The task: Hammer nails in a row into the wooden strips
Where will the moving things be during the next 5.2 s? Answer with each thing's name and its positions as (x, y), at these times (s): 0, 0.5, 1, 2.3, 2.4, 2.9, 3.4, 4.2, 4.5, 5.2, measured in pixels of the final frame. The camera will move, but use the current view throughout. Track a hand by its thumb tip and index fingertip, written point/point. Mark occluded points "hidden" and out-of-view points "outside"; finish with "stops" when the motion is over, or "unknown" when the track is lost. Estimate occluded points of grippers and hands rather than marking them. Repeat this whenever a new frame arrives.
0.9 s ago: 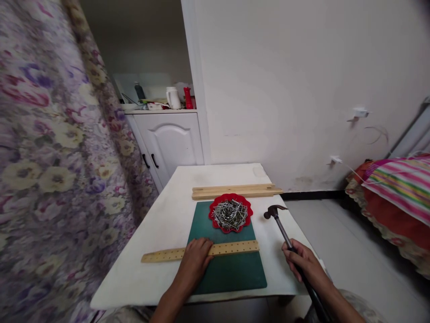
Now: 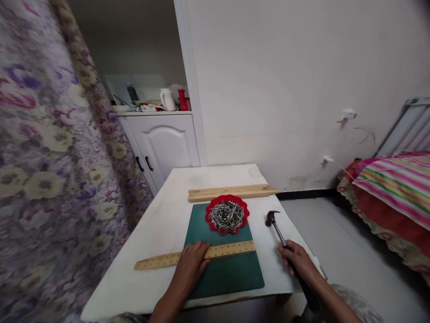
claw hammer with black handle: (287, 249) (284, 249) (285, 244) (289, 248) (290, 249) (294, 253) (291, 257) (282, 259) (282, 259) (289, 256)
metal nail: hidden hidden hidden (236, 220) (247, 231) (255, 235) (255, 236) (254, 238) stops
left hand: (208, 258)/(211, 248) (208, 258)/(211, 249) (208, 240)/(212, 235) (232, 216)/(232, 218) (244, 228)/(244, 229) (252, 236)/(254, 238) (252, 238)/(255, 240) (252, 239)/(253, 245) (251, 239)/(251, 245) (250, 252)/(250, 244)
right hand: (279, 248)/(281, 252) (275, 245)/(277, 248) (275, 238)/(279, 245) (280, 233)/(276, 234) (282, 233)/(278, 237) (285, 237)/(280, 238) (283, 243)/(275, 240) (276, 251)/(265, 245) (274, 251)/(265, 246) (282, 245)/(273, 239)

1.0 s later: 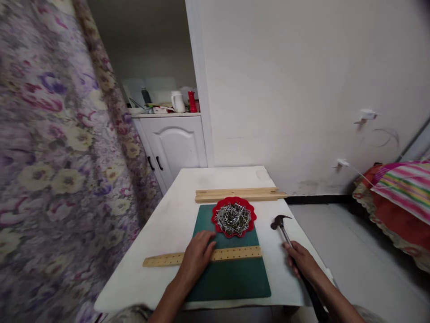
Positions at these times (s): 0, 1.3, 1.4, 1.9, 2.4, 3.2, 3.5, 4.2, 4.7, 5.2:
claw hammer with black handle: (293, 251) (297, 256) (299, 257) (303, 262) (300, 266) (290, 268) (290, 268) (298, 265) (296, 263) (296, 261)
metal nail: hidden (243, 225) (253, 237) (262, 241) (262, 242) (260, 244) stops
left hand: (214, 242)/(217, 237) (238, 219)/(238, 221) (250, 232)/(250, 233) (258, 241)/(260, 243) (258, 242)/(262, 245) (258, 244)/(259, 250) (257, 244)/(257, 250) (256, 256)/(256, 248) (243, 241)/(245, 243) (235, 225)/(235, 231)
right hand: (282, 244)/(286, 252) (288, 239)/(283, 240) (290, 240)/(286, 243) (293, 244)/(288, 245) (291, 250)/(282, 247) (283, 259)/(272, 252) (282, 259)/(272, 252) (290, 253)/(280, 245) (289, 251)/(280, 244) (289, 249)/(280, 243)

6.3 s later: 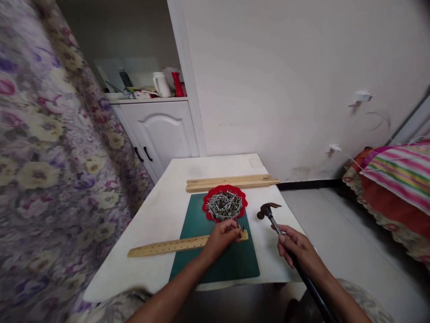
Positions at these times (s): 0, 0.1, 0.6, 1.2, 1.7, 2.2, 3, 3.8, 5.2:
claw hammer with black handle: (288, 249) (288, 249) (288, 250) (285, 252) (277, 257) (276, 256) (284, 245) (282, 244) (281, 247)
left hand: (241, 230)/(240, 233) (243, 233)/(243, 235) (244, 234)/(247, 238) (244, 235)/(247, 238) (244, 236)/(245, 241) (244, 236)/(244, 242) (235, 225)/(236, 228) (231, 203)/(232, 203) (237, 228)/(236, 228)
right hand: (279, 234)/(272, 227) (279, 234)/(271, 227) (280, 236)/(271, 230) (276, 240)/(267, 234) (272, 252)/(262, 247) (270, 252)/(260, 246) (277, 234)/(269, 228) (274, 232)/(266, 227) (273, 235)/(265, 228)

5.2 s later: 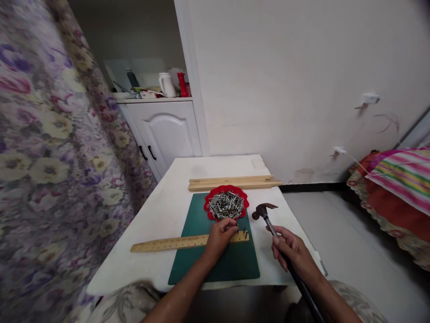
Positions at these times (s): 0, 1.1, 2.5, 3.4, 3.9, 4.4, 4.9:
claw hammer with black handle: (282, 249) (264, 257) (279, 249) stops
metal nail: hidden hidden hidden (222, 234) (224, 234) (239, 235) (239, 235)
left hand: (238, 228)/(237, 228) (238, 231)/(240, 234) (226, 210)/(228, 210) (219, 236)/(222, 240) (225, 236)/(227, 234) (239, 236)/(240, 236) (238, 236)/(240, 234)
right hand: (274, 236)/(266, 229) (255, 250)/(248, 242) (272, 237)/(265, 230) stops

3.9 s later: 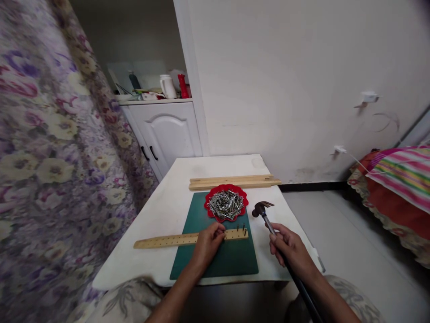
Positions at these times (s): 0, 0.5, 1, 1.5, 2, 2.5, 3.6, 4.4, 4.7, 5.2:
claw hammer with black handle: (279, 245) (280, 244) (280, 245) (269, 254) (264, 257) (263, 256) (271, 242) (271, 239) (268, 239) (266, 242)
metal nail: (223, 231) (238, 232) stops
metal nail: hidden hidden hidden hidden hidden hidden hidden (224, 220) (229, 224) (232, 227)
left hand: (224, 233)/(226, 231) (238, 233)/(239, 233) (237, 233)/(239, 232) (238, 233)/(239, 237) (237, 235)/(236, 240) (236, 235)/(237, 239) (231, 210)/(230, 211) (227, 220)/(225, 219) (229, 225)/(230, 225) (232, 229)/(234, 227)
right hand: (271, 234)/(265, 226) (271, 233)/(266, 226) (271, 233)/(265, 227) (261, 248)/(252, 241) (257, 253)/(250, 244) (257, 252)/(250, 244) (263, 230)/(257, 224) (263, 227)/(259, 222) (262, 228)/(257, 223) (259, 233)/(253, 226)

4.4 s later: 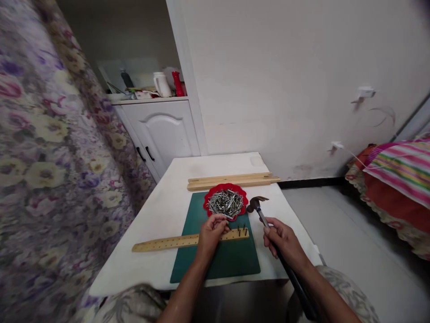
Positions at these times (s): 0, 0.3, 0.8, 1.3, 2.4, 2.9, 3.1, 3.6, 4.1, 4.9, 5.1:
claw hammer with black handle: (272, 239) (270, 239) (268, 242) (257, 250) (267, 240) stops
metal nail: (224, 221) (230, 225) (232, 228) stops
metal nail: hidden hidden hidden hidden hidden hidden hidden (216, 217) (214, 223) (229, 232) (231, 234)
left hand: (227, 221)/(225, 219) (230, 225)/(231, 225) (232, 229)/(234, 227) (232, 229)/(236, 230) (223, 215)/(225, 217) (223, 211)/(223, 212) (223, 209)/(222, 211) (216, 219)/(219, 215) (217, 226)/(218, 223) (230, 234)/(231, 234) (231, 234)/(234, 236)
right hand: (264, 227)/(259, 221) (263, 228)/(258, 223) (260, 233)/(254, 226) (249, 244)/(243, 236) (260, 233)/(255, 225) (260, 232)/(254, 226) (260, 232)/(255, 225) stops

